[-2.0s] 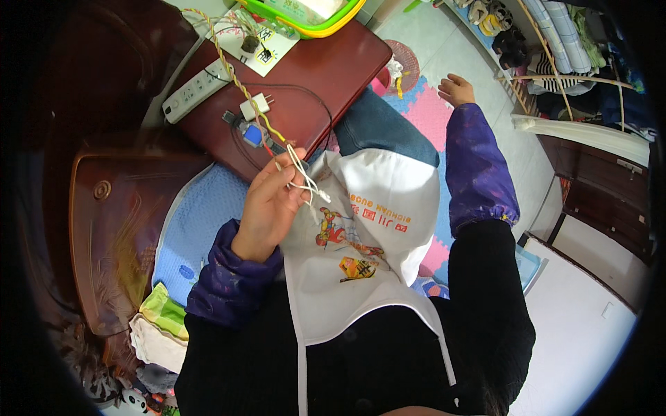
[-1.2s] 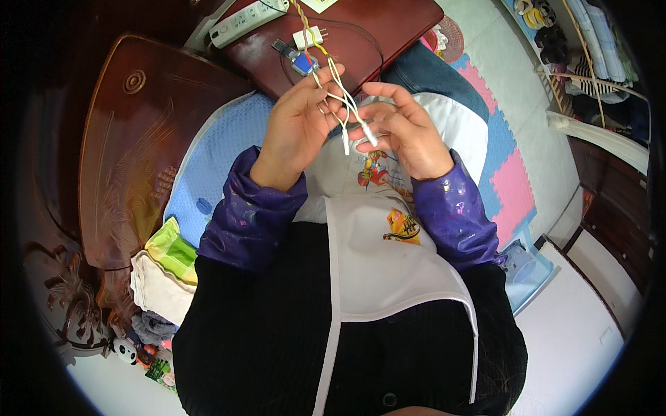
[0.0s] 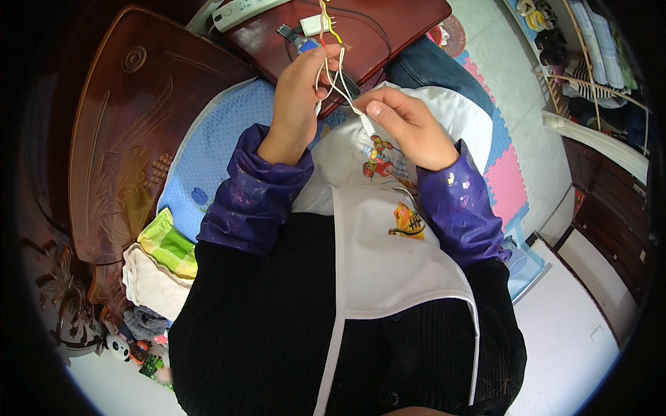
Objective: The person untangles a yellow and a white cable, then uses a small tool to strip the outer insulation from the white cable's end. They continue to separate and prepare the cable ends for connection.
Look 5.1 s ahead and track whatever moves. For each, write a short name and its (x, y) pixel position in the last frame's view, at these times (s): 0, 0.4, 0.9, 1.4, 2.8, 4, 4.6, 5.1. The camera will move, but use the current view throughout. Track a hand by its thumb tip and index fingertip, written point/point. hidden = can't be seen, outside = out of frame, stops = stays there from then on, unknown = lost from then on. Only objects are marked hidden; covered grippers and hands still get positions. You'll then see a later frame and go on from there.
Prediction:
twisted yellow and pink cable: (325, 15) (328, 15) (332, 6) (335, 8) (318, 2) (329, 3) stops
white two-wire connector lead: (352, 105) (339, 79) (333, 80) (333, 61) (319, 82) (329, 60) (338, 80) (330, 80)
white two-wire connector lead: (323, 88) (332, 77) (330, 84) (326, 64) (314, 84) (322, 75) (335, 84) (326, 84)
left hand: (328, 60)/(338, 51) (343, 61)/(344, 53) (341, 57)/(346, 39) (339, 62)/(342, 38) (340, 26)/(340, 38) (349, 28)/(350, 31) (347, 27)/(350, 31) (345, 29)/(346, 36)
right hand: (368, 106)/(362, 104) (349, 51)/(345, 52) (357, 50)/(360, 43) (348, 42)/(350, 49) (360, 46)/(359, 36) (361, 38)/(357, 64) (369, 38)/(365, 54) (360, 50)/(360, 45)

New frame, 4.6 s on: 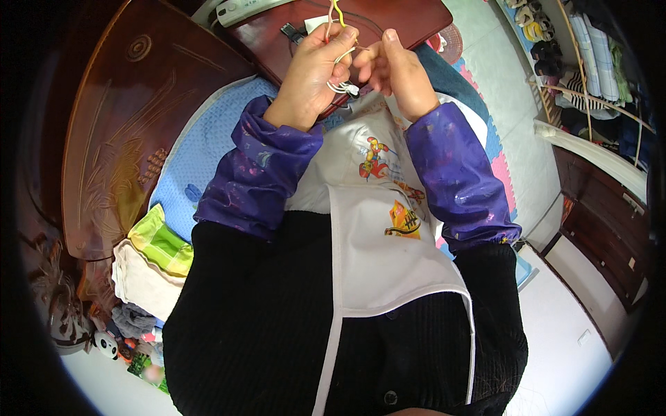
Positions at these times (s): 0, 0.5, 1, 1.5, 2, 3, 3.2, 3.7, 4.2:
white two-wire connector lead: (338, 83) (330, 82) (338, 75) (344, 68) (351, 71) (367, 60) (358, 67) (331, 83) (325, 82)
white two-wire connector lead: (335, 86) (326, 86) (334, 79) (340, 74) (340, 73) (357, 64) (353, 71) (325, 88) (319, 88)
left hand: (351, 31)/(353, 35) (348, 32)/(348, 39) (347, 37)/(356, 38) (342, 47)/(351, 37) (333, 47)/(343, 38) (352, 54)/(357, 33) (349, 56)/(353, 35) (337, 62)/(350, 38) (335, 65)/(350, 36)
right hand: (371, 43)/(367, 58) (361, 54)/(362, 49) (372, 44)/(366, 48) (348, 66)/(344, 58) (359, 65)/(357, 63) (375, 51)/(387, 53) (359, 60)/(366, 54) (365, 52)/(370, 52) (358, 52)/(348, 62)

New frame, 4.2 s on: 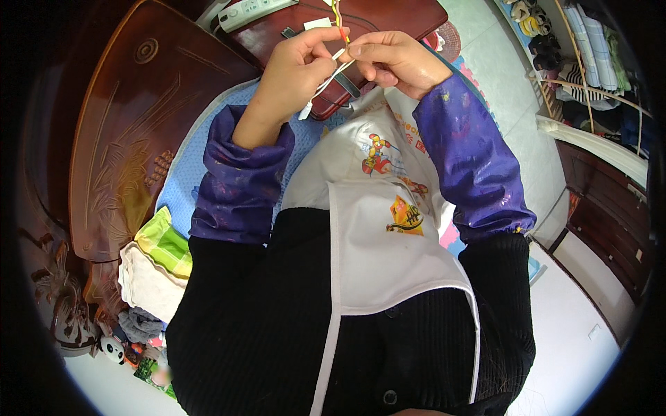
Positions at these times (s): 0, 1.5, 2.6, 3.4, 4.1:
twisted yellow and pink cable: (338, 15) (328, 9) outside stops
white two-wire connector lead: (325, 82) (339, 88) (396, 80) (432, 25) (410, 19)
white two-wire connector lead: (318, 88) (329, 92) (388, 95) (330, 83) (420, 114)
left hand: (333, 65)/(347, 38) (334, 45)/(339, 42) (380, 114)/(377, 103) (323, 105)/(324, 104) (401, 118)/(392, 111)
right hand: (355, 53)/(346, 63) (366, 70)/(368, 66) (402, 84)/(383, 76) (413, 24)/(416, 17) (414, 101)/(395, 96)

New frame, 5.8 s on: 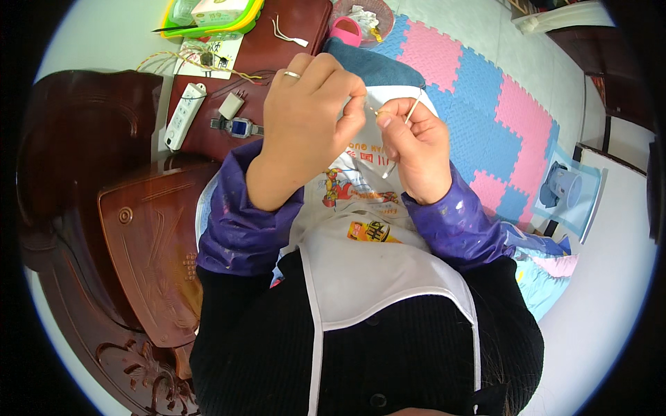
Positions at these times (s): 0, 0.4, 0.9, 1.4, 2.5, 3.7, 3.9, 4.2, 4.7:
white two-wire connector lead: (402, 127) (436, 111) (419, 139) (396, 171) (351, 171) (251, 222) (265, 213) (267, 217) (282, 207)
left hand: (349, 96)/(352, 94) outside (374, 129)/(379, 119) (355, 168)/(354, 164) (322, 182)/(327, 181) (229, 241)/(231, 236) (245, 223)/(238, 226) (226, 239)/(225, 233) (267, 202)/(259, 197)
right hand: (383, 118)/(380, 116) (430, 87)/(426, 86) (399, 142)/(403, 135) (383, 174)/(388, 169) (353, 182)/(354, 189) (274, 206)/(270, 192) (275, 202)/(266, 190) (282, 184)/(284, 179) (282, 186)/(292, 190)

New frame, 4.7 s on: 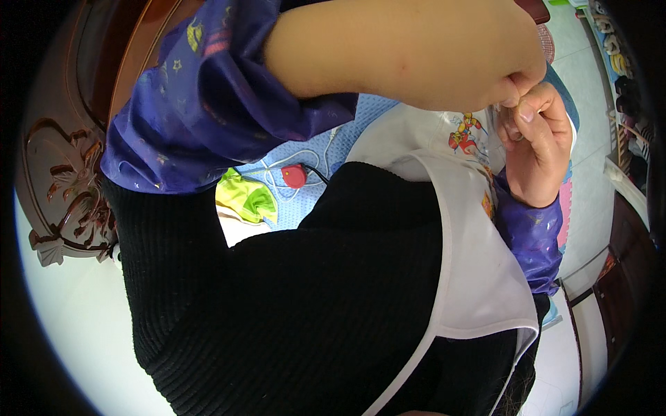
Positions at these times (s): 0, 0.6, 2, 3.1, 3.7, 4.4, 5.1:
white two-wire connector lead: (512, 114) (504, 133) (518, 118) (521, 135) (510, 107) (539, 106) (519, 102)
left hand: (532, 102)/(516, 85) (493, 89)/(492, 74) (489, 93)/(503, 86) (525, 101)/(522, 103) (514, 55)/(509, 58) (506, 57)/(502, 62) (489, 50)/(496, 55)
right hand: (526, 101)/(520, 110) (518, 95)/(511, 90) (514, 124)/(521, 122) (537, 112)/(525, 103) (501, 132)/(499, 127) (540, 115)/(532, 109) (514, 86)/(509, 89)

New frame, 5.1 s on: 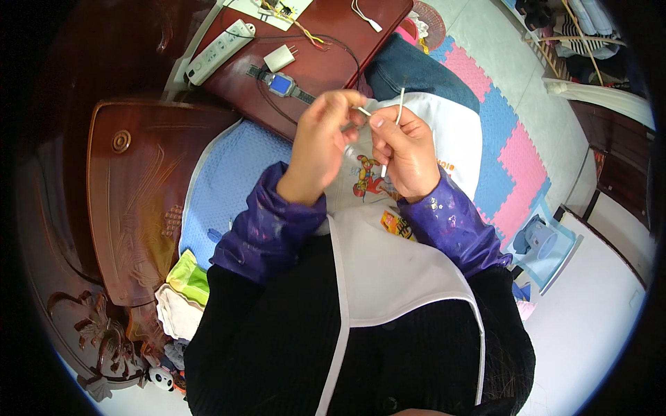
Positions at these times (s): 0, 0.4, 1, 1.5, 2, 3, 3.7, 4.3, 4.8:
twisted yellow and pink cable: (292, 22) (292, 24) (267, 19) (274, 20) (273, 19) (257, 22) (247, 36) (259, 32) (265, 30)
white two-wire connector lead: (389, 129) (407, 103) (352, 75) (352, 69) (354, 65) (335, 61) (305, 96) (312, 91) (320, 78)
left hand: (340, 99)/(351, 96) (323, 46)/(321, 48) (290, 50)/(306, 52) (305, 46)/(318, 44) (309, 61)/(308, 42) (300, 68)/(299, 50) (282, 93)/(281, 81) (285, 97)/(278, 93) (282, 90)/(284, 93)
right hand: (376, 118)/(373, 123) (400, 93)/(398, 96) (339, 64)/(334, 62) (333, 59)/(330, 55) (334, 53)/(331, 51) (319, 57)/(314, 56) (278, 61)/(273, 80) (290, 79)/(283, 81) (295, 84)/(284, 79)

